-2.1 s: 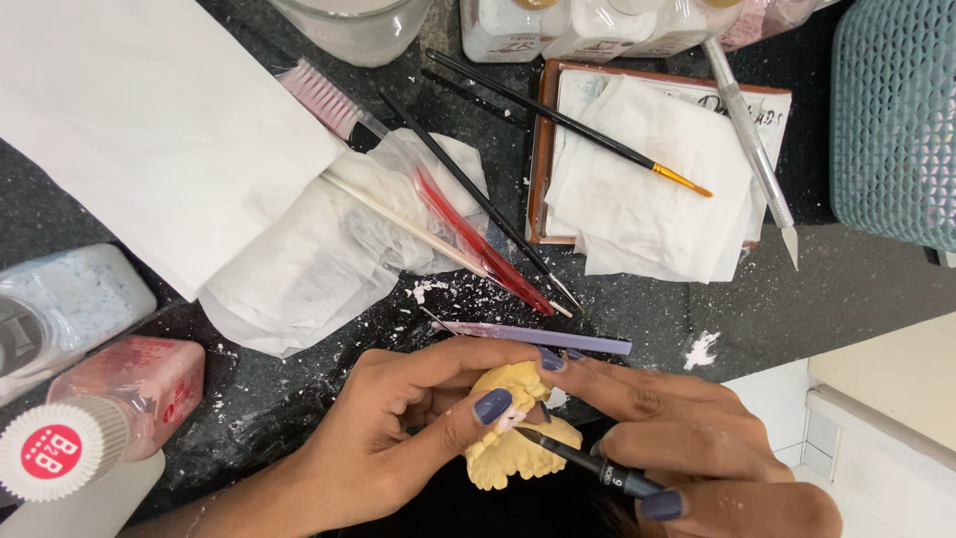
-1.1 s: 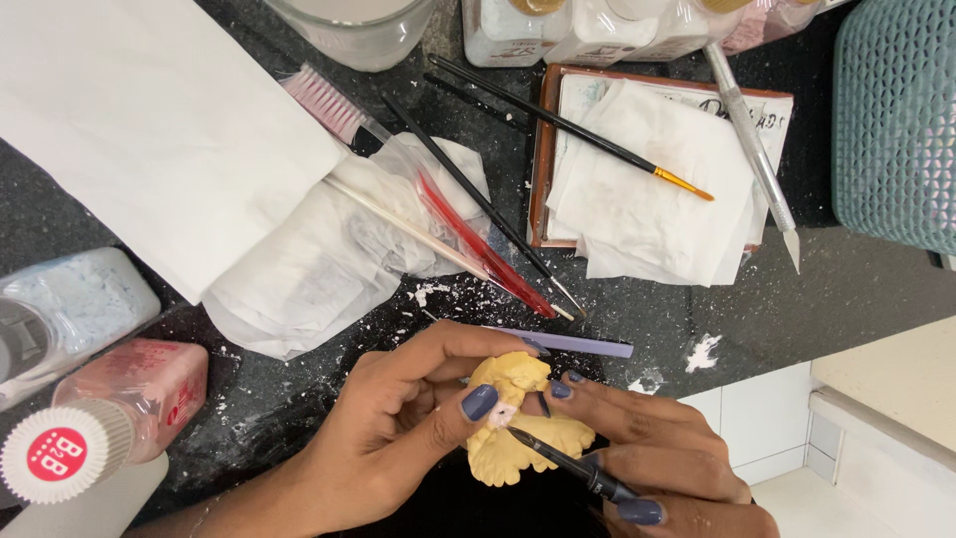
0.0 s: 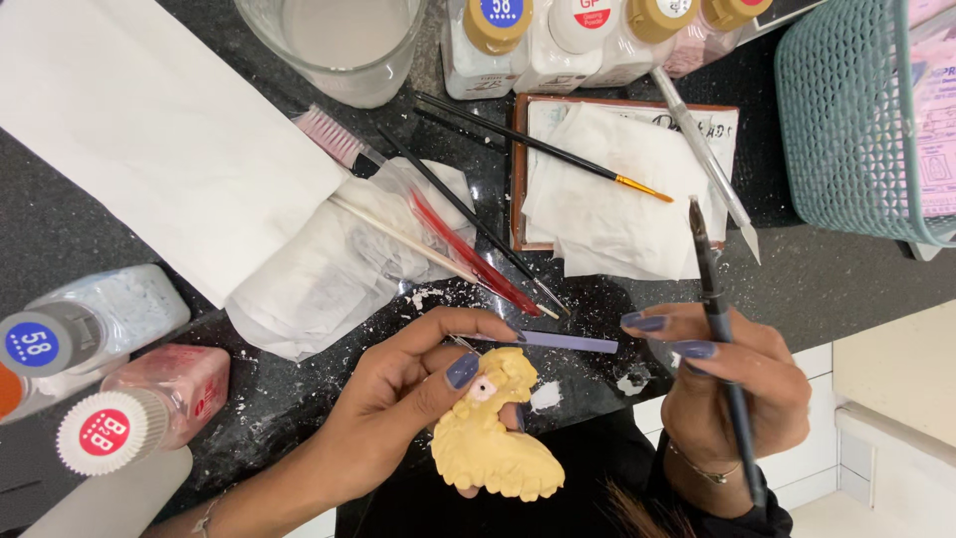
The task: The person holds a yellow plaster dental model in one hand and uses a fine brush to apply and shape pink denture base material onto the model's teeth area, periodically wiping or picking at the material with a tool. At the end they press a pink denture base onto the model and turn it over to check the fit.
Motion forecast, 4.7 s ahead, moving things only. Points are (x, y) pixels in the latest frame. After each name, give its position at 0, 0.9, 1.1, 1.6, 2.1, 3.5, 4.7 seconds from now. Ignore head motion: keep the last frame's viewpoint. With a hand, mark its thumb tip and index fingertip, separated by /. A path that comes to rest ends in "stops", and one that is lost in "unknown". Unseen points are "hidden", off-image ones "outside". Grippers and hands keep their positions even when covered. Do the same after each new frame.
yellow plaster dental model: (481, 430) (413, 384) (424, 391) (439, 390) (385, 376) (453, 458) (425, 402)
thick black brush: (726, 359) (584, 285) (571, 286) (562, 273) (611, 267) stops
white-handled fine brush: (415, 247) (415, 247) (415, 247) (415, 247) (415, 247) hidden (619, 303)
left hand: (463, 367)/(508, 336) (363, 319)/(474, 291) (368, 321)/(491, 305) (388, 317)/(499, 311) (323, 294)/(441, 309) (455, 378)/(524, 453) (432, 323)/(497, 402)
right hand: (694, 348)/(707, 338) (605, 333)/(577, 301) (593, 336)/(561, 303) (568, 321)/(565, 290) (528, 341)/(520, 274) (502, 82)/(485, 79) (556, 349)/(522, 324)

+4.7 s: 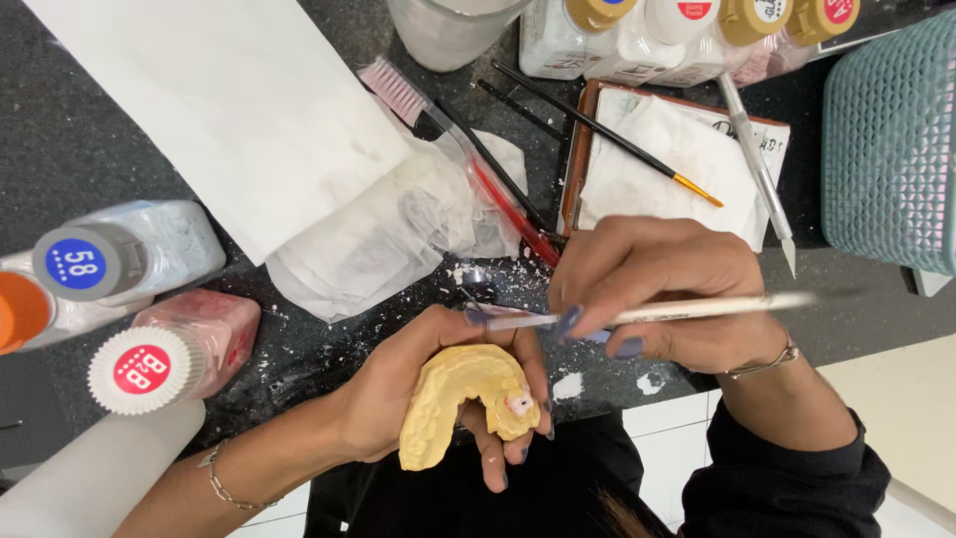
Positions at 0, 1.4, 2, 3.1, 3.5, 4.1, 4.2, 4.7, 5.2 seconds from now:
white-handled fine brush: (672, 309) (729, 318) (725, 319) (729, 351) (731, 354) (734, 350) (734, 351) (737, 349) (718, 462)
left hand: (474, 310)/(532, 395) (467, 310)/(527, 381) (467, 316)/(527, 371) (476, 314)/(541, 370) (475, 315)/(540, 371) (474, 319)/(530, 368) (474, 319)/(532, 366) (474, 318)/(532, 367) (464, 315)/(526, 377)
right hand: (622, 347)/(582, 319) (608, 375)/(576, 370) (599, 376)/(578, 377) (599, 394)/(579, 382) (598, 399)/(578, 385) (602, 394)/(586, 388) (600, 393)/(585, 388) (601, 388)/(586, 389) (634, 442)/(630, 421)

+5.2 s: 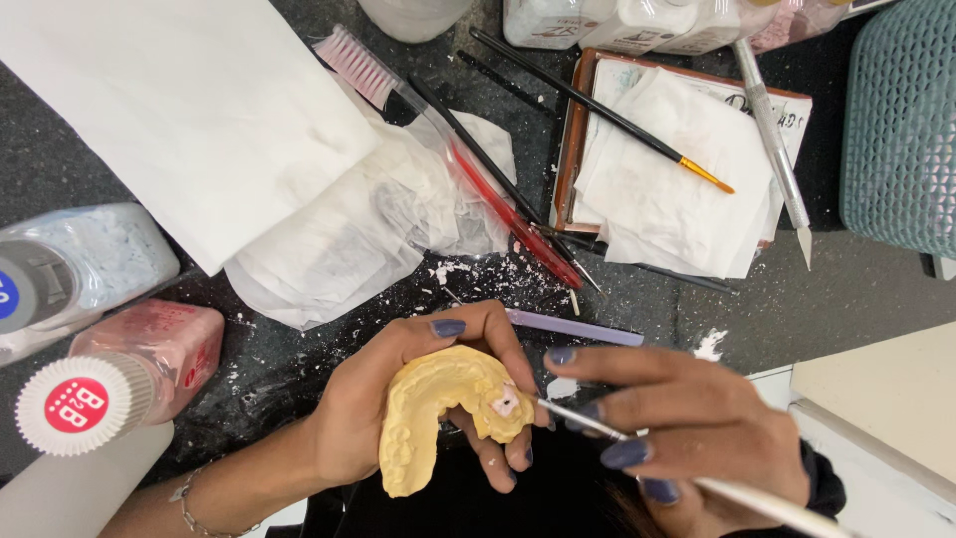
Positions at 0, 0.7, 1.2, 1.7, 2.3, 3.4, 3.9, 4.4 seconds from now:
white-handled fine brush: (724, 487) (678, 503) (675, 506) (668, 508) (657, 517) (664, 516) (662, 513) (669, 510)
right hand: (632, 460)/(627, 437) (596, 463)/(606, 450) (596, 464)/(599, 453) (589, 463)/(593, 452) (584, 467)/(600, 457) (587, 469)/(596, 459) (576, 468)/(586, 461) (578, 466)/(585, 460)

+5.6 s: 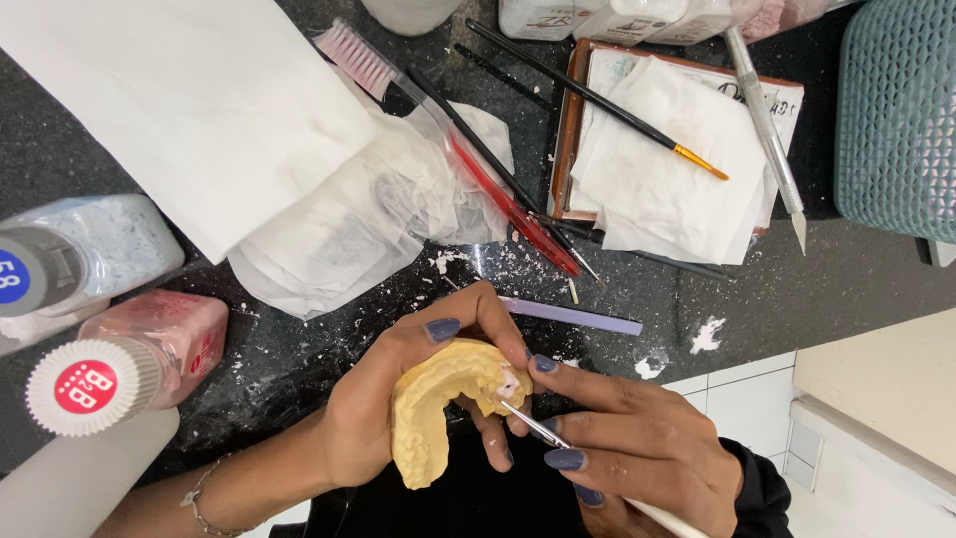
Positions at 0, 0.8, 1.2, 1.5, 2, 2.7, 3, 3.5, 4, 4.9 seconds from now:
yellow plaster dental model: (448, 386) (449, 389) (464, 376) (462, 376) (424, 378) (354, 331) (361, 327) (440, 351) (441, 358) (462, 357)
white-handled fine brush: hidden hidden (622, 322) (596, 324) (667, 356) (628, 409) (625, 377) (667, 402) (649, 403) (621, 468)
left hand: (442, 321)/(512, 361) (475, 309)/(518, 385) (469, 309)/(527, 350) (466, 302)/(528, 355) (419, 297)/(494, 356) (305, 257)/(402, 288) (312, 264)/(415, 286) (427, 285)/(499, 317) (431, 286)/(505, 324) (445, 307)/(506, 307)

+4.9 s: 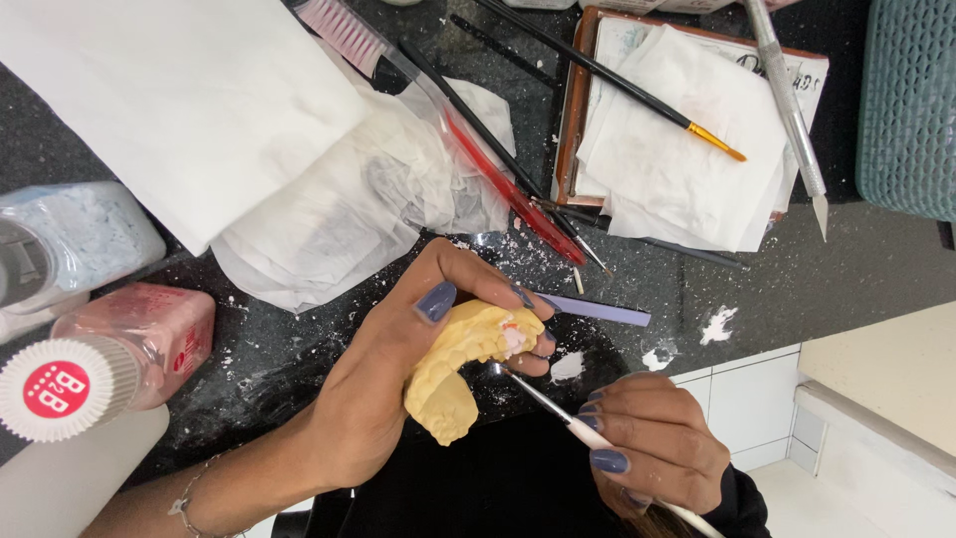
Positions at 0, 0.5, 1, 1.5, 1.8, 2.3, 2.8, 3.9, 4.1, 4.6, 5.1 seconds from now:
yellow plaster dental model: (460, 356) (460, 359) (458, 362) (457, 362) (457, 362) (458, 363) (459, 363) (455, 362) (453, 360) (430, 334) (403, 333)
white-handled fine brush: (627, 466) (628, 461) (630, 456) (630, 459) (627, 457) (630, 456) (628, 458) (632, 461) (650, 461) (856, 355) (772, 330)
left hand: (441, 303)/(507, 301) (441, 307)/(506, 308) (436, 309)/(503, 313) (437, 311)/(505, 312) (436, 309)/(504, 311) (438, 315)/(502, 312) (439, 312)/(504, 312) (466, 315)/(509, 317) (439, 290)/(499, 313) (400, 280)/(500, 284) (390, 264)/(479, 264)
right hand: (607, 472)/(609, 449) (619, 482)/(607, 445) (627, 479)/(611, 441) (629, 487)/(611, 445) (620, 480)/(609, 443) (625, 479)/(612, 442) (626, 486)/(614, 448) (616, 478)/(608, 446) (653, 476)/(656, 447) (843, 357)/(868, 346) unknown

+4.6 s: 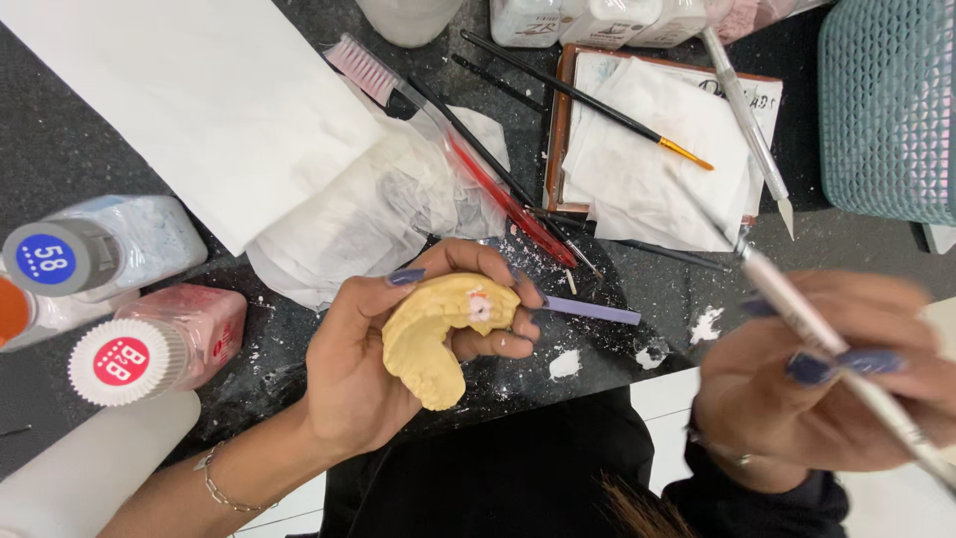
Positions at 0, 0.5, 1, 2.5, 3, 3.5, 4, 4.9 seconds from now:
yellow plaster dental model: (436, 324) (412, 327) (409, 343) (473, 347) (474, 347) (453, 378) (460, 379) (461, 376)
white-handled fine brush: (819, 332) (749, 318) (701, 308) (667, 427) (668, 430) (571, 200) (560, 204) (506, 142)
left hand: (409, 276)/(498, 280) (400, 264)/(480, 265) (393, 260)/(464, 273) (451, 279)/(504, 258) (452, 283)/(505, 264) (453, 300)/(498, 314) (465, 303)/(507, 325) (467, 305)/(507, 326)

